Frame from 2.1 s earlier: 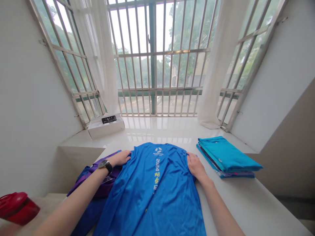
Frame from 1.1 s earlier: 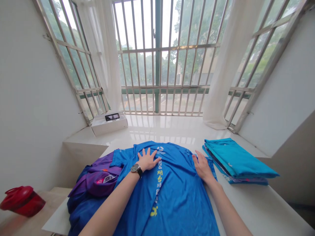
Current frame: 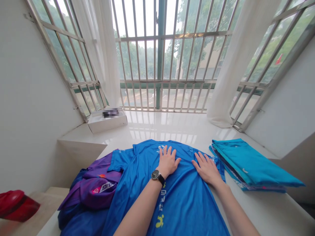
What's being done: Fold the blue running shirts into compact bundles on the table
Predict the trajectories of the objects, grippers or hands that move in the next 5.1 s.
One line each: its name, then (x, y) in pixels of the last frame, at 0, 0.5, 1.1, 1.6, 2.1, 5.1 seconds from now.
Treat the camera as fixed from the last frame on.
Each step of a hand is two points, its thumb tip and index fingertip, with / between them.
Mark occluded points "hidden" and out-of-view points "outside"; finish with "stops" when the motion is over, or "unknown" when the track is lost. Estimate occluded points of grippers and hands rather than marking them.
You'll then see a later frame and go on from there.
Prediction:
left hand: (181, 158)/(176, 150) (163, 154)/(158, 149) (164, 152)/(159, 144) (162, 150)/(155, 143) (161, 151)/(153, 144) unknown
right hand: (193, 162)/(195, 154) (196, 163)/(199, 154) (189, 165)/(193, 155) (198, 160)/(200, 154) (198, 160)/(202, 153) unknown

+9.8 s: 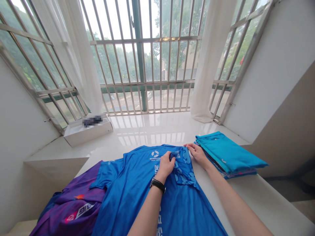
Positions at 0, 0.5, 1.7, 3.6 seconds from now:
left hand: (173, 157)/(175, 158) (174, 156)/(175, 156) (167, 154)/(166, 149) (164, 154)/(161, 148)
right hand: (187, 145)/(185, 147) (185, 148)/(184, 150) (180, 152)/(179, 151) outside

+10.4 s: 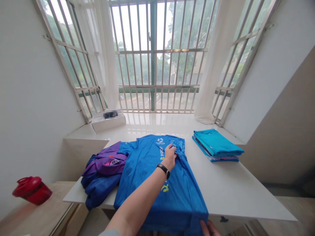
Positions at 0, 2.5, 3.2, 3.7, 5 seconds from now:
left hand: (176, 148)/(173, 143) (174, 156)/(172, 149) (175, 158)/(172, 152) (175, 158)/(175, 158) (169, 146)/(168, 147)

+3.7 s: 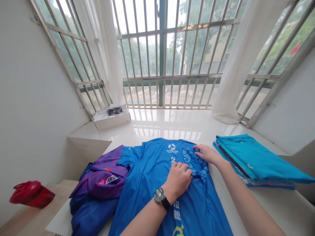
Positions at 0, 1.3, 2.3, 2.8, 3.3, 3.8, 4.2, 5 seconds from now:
blue running shirt with 2024 print: (170, 193) (172, 192) (172, 188) (172, 188) (172, 189) (172, 189) (172, 191) (188, 189)
left hand: (192, 176)/(191, 175) (183, 157)/(182, 159) (182, 147)/(180, 148) (181, 149)/(183, 145) (209, 173)/(203, 157) (211, 176)/(204, 156) (207, 169)/(202, 153) (182, 158)/(176, 147)
right hand: (196, 152)/(192, 149) (198, 146)/(196, 145) (196, 147)/(197, 150) (198, 147)/(197, 149) (203, 144)/(198, 148) (204, 144)/(201, 148) (210, 148)/(204, 150) (196, 156)/(201, 147)

